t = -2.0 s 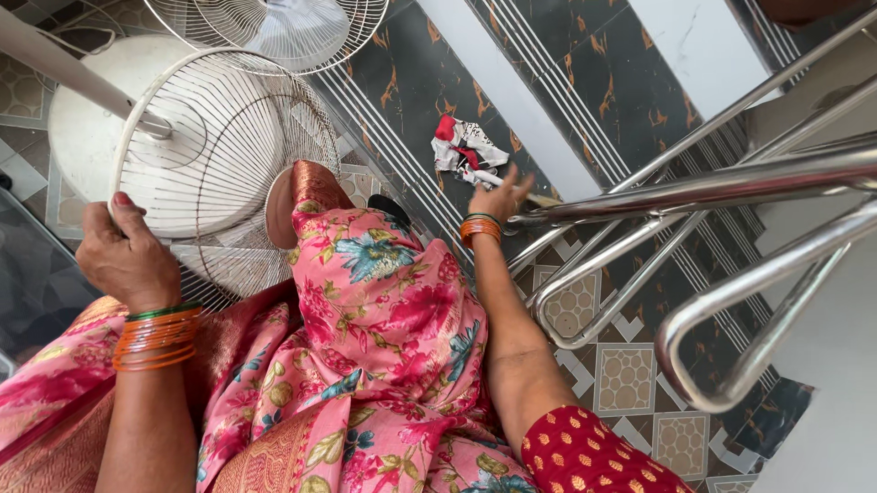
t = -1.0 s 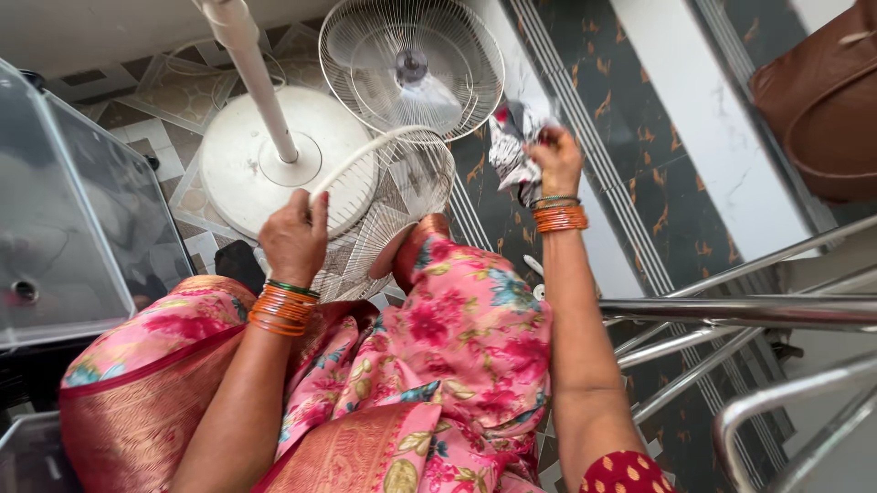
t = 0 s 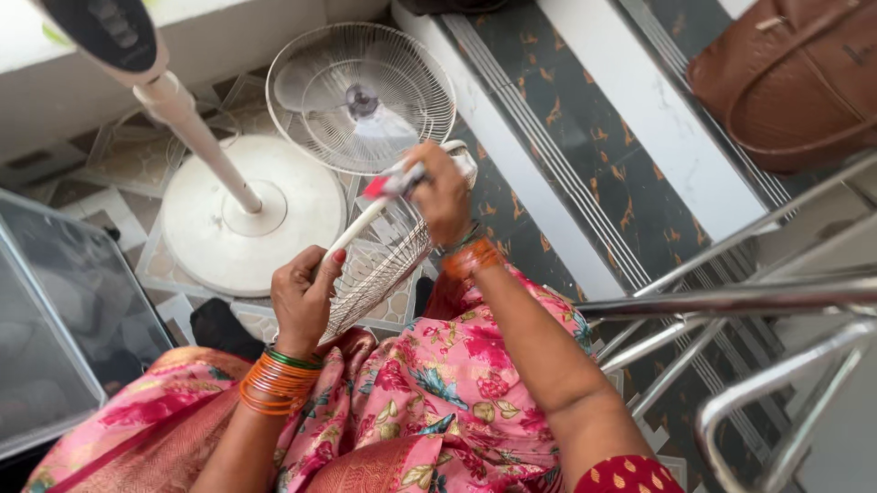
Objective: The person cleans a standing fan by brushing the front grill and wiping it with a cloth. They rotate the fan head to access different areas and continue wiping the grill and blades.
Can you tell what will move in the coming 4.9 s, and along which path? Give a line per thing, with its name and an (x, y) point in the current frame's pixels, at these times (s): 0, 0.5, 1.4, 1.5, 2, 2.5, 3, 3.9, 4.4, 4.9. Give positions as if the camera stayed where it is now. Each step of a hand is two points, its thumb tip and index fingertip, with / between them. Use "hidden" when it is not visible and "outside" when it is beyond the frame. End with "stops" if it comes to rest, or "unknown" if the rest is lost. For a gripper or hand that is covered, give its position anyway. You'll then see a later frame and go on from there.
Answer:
white wire front fan grill: (391, 244) (384, 240) (394, 242) (403, 235) (443, 219) (403, 229) (434, 214) (429, 224) (452, 214) (417, 234)
red and white patterned cloth: (400, 181) (431, 171) (451, 161) (463, 159) (360, 254) (463, 154) (381, 228) (461, 158) (378, 223) (481, 144)
left hand: (340, 253)/(338, 274) (335, 254)/(335, 275) (344, 267)/(330, 286) (349, 270)/(335, 282) (356, 257)/(347, 266) (341, 248)/(334, 269) (332, 253)/(330, 265) (367, 267)/(346, 276) (382, 271)/(366, 250) (373, 269)/(345, 276)
right hand: (418, 181)/(410, 170) (442, 147)/(425, 145) (461, 149)/(452, 156) (477, 150)/(469, 156) (355, 239)/(355, 233) (480, 145)/(464, 136) (334, 245)/(333, 236) (471, 153)/(470, 158) (386, 221)/(389, 217) (493, 137)/(485, 136)

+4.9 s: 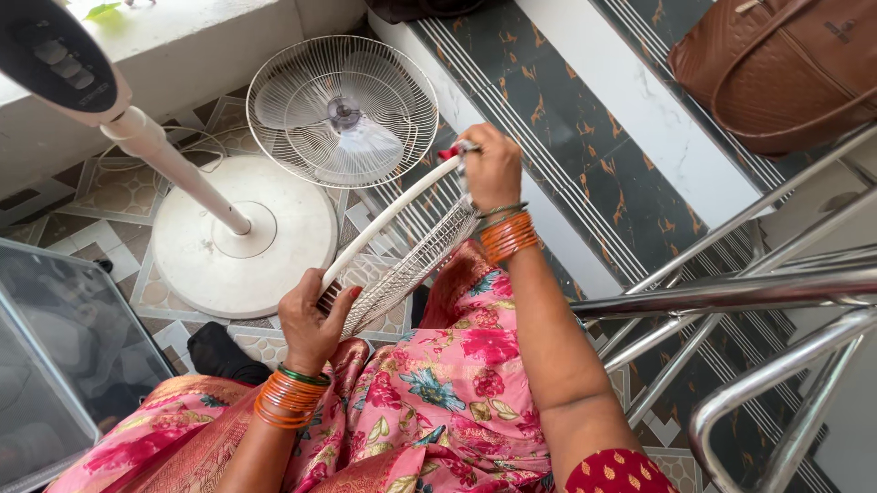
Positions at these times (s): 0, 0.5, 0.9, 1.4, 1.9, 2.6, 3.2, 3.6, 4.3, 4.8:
white wire front fan grill: (400, 246) (424, 225) (395, 247) (414, 241) (436, 228) (410, 250) (408, 251) (417, 246) (411, 237) (411, 233)
red and white patterned cloth: (458, 151) (345, 244) (443, 167) (501, 159) (373, 227) (461, 171) (449, 176) (481, 166) (419, 189) (459, 151)
left hand: (358, 285)/(330, 294) (347, 284)/(324, 288) (347, 284)/(323, 292) (343, 292)/(324, 286) (392, 302)/(352, 279) (382, 304)/(338, 292) (376, 301)/(332, 287) (371, 317)/(336, 284) (384, 300)/(342, 296) (389, 298)/(350, 269)
right hand: (469, 143)/(460, 143) (334, 246)/(330, 242) (446, 157)/(439, 161) (508, 153)/(502, 160) (371, 235)/(372, 235) (466, 164)/(452, 160) (454, 166)/(448, 165) (494, 153)/(489, 162) (422, 178)/(422, 173) (478, 143)/(467, 139)

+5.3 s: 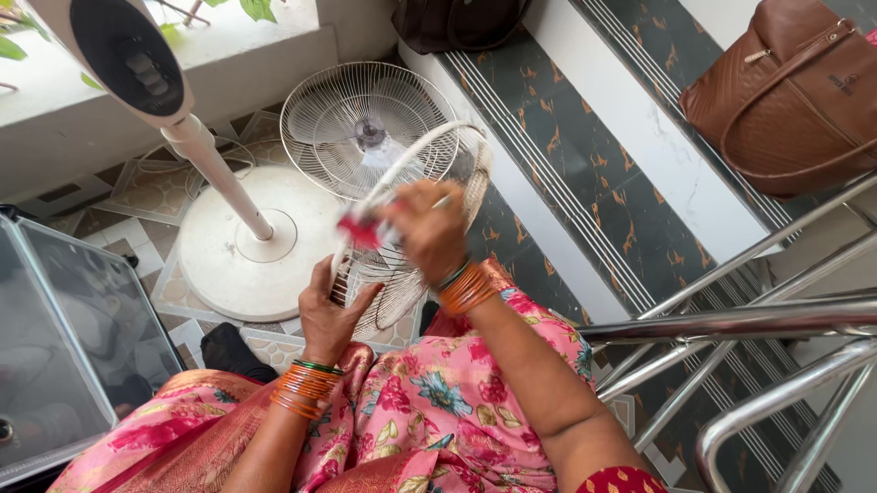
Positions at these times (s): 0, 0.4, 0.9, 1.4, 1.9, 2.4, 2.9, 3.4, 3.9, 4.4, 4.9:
white wire front fan grill: (414, 226) (411, 239) (422, 216) (399, 230) (396, 220) (405, 225) (406, 237) (412, 224) (399, 239) (408, 239) (429, 232)
red and white patterned cloth: (367, 227) (458, 153) (349, 226) (445, 151) (353, 229) (397, 195) (409, 167) (359, 215) (470, 145) (476, 155) (344, 249)
left hand: (377, 283)/(342, 259) (383, 291)/(347, 260) (368, 282)/(335, 255) (371, 282)/(337, 256) (354, 273)/(323, 254) (366, 282)/(334, 256) (367, 288)/(336, 255) (357, 289)/(328, 255) (354, 292)/(325, 255) (349, 299)/(332, 280) (376, 302)/(339, 258)
right hand: (388, 208)/(380, 204) (472, 162)/(465, 155) (359, 247)/(354, 241) (438, 171)/(448, 165) (366, 226)/(363, 224) (404, 212)/(397, 191) (426, 171)/(424, 168) (368, 234)/(363, 227) (462, 160)/(473, 149) (476, 149)/(490, 145) (348, 257)/(341, 243)

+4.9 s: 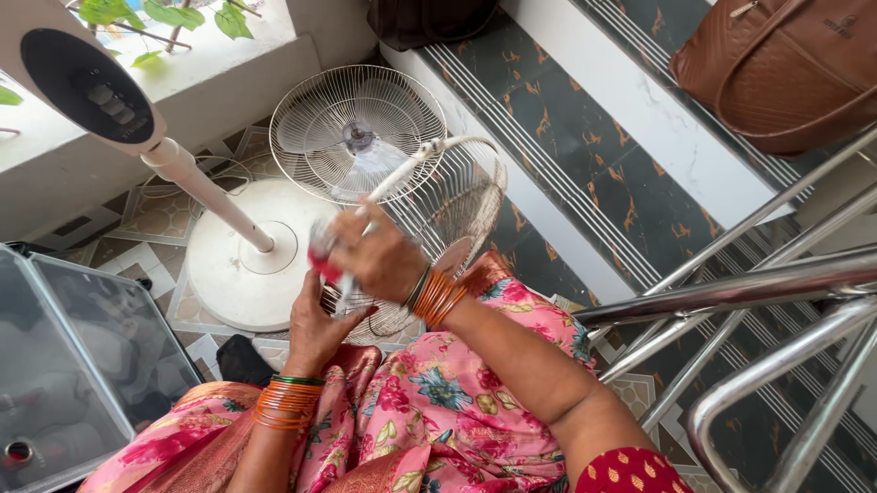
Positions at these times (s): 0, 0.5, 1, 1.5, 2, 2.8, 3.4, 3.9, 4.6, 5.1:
white wire front fan grill: (418, 233) (396, 243) (391, 225) (382, 238) (373, 229) (368, 237) (367, 246) (360, 248) (379, 246) (400, 249)
red and white patterned cloth: (329, 257) (447, 137) (322, 251) (423, 142) (343, 232) (353, 240) (367, 271) (359, 297) (371, 234) (366, 222)
left hand: (370, 308)/(330, 266) (371, 303)/(324, 258) (347, 291)/(313, 266) (360, 294)/(314, 257) (344, 286)/(297, 259) (344, 292)/(295, 267) (345, 308)/(304, 284) (341, 311)/(301, 293) (360, 326)/(314, 300) (365, 340)/(325, 308)
right hand: (333, 265)/(325, 252) (447, 156)/(453, 145) (332, 288)/(323, 276) (424, 174)/(422, 156) (359, 231)/(358, 222) (377, 242)/(354, 225) (381, 303)/(372, 270) (379, 320)/(359, 294) (387, 262)/(377, 242) (394, 251)/(380, 228)

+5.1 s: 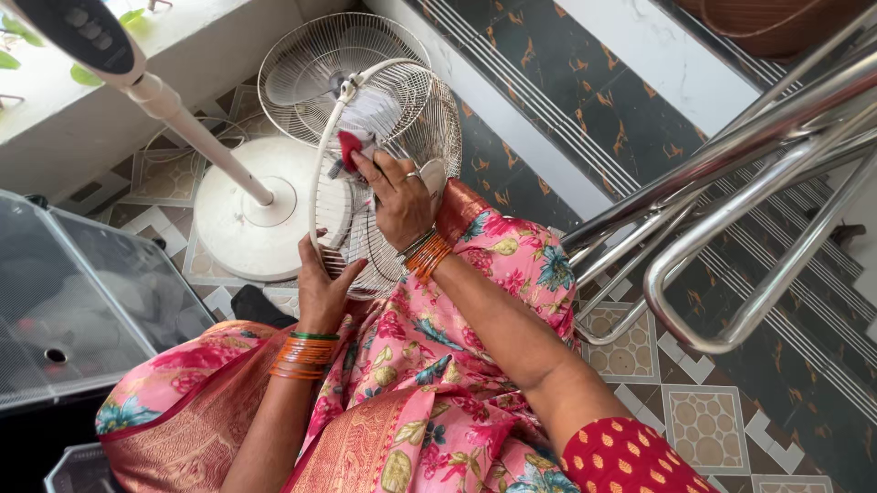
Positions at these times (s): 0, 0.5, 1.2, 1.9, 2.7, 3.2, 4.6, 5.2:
white wire front fan grill: (386, 175) (384, 181) (384, 196) (395, 189) (387, 190) (402, 170) (372, 167) (361, 170)
red and white patterned cloth: (352, 151) (356, 168) (409, 85) (367, 112) (435, 78) (348, 145) (324, 179) (361, 129)
left hand: (362, 262)/(322, 235) (361, 266)/(322, 241) (355, 267)/(318, 230) (349, 267)/(315, 229) (348, 274)/(318, 238) (375, 244)/(320, 202) (348, 232)/(292, 197) (352, 231)/(289, 196)
right hand: (382, 179)/(365, 155) (384, 180)/(360, 159) (440, 98)/(422, 90) (377, 143)/(367, 142) (460, 75)/(454, 68) (375, 138)/(357, 117) (319, 199)/(295, 191) (380, 143)/(366, 122)

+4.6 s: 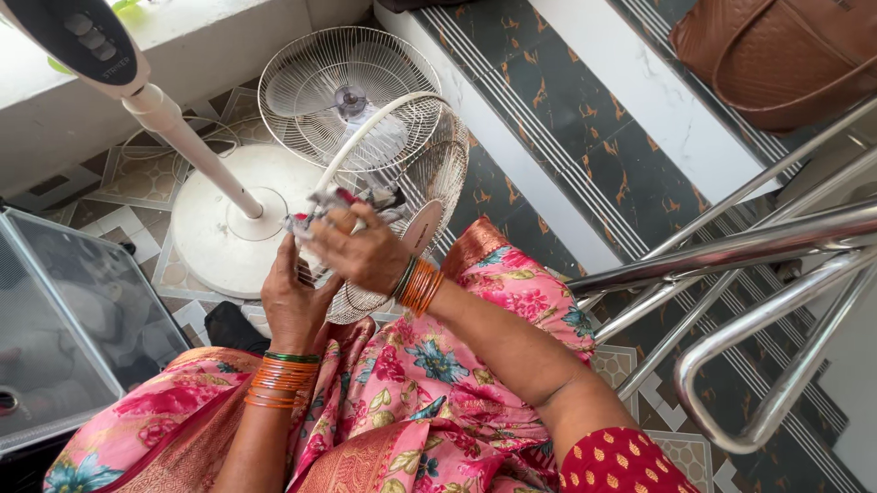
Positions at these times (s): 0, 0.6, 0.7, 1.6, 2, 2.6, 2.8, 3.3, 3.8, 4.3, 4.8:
white wire front fan grill: (384, 203) (373, 205) (373, 206) (355, 206) (351, 217) (372, 214) (381, 222) (390, 221) (401, 219) (403, 220) (396, 224)
red and white patterned cloth: (336, 216) (377, 162) (324, 221) (349, 237) (409, 197) (428, 204) (414, 163) (369, 139) (390, 168) (380, 172) (471, 132)
left hand: (350, 269)/(294, 227) (354, 268)/(291, 226) (349, 269)/(286, 222) (329, 260)/(271, 234) (350, 280)/(274, 241) (357, 284)/(288, 238) (365, 291)/(302, 239) (361, 293)/(312, 232) (355, 295)/(315, 234) (348, 288)/(306, 235) (342, 294)/(307, 251)
right hand: (327, 237)/(303, 227) (396, 179)/(384, 156) (344, 236)/(322, 222) (378, 259)/(353, 235) (412, 212)/(416, 192) (425, 209)/(423, 204) (419, 200)/(420, 172) (408, 156)/(381, 150) (411, 174)/(392, 162) (384, 169)/(380, 169) (484, 115)/(480, 123)

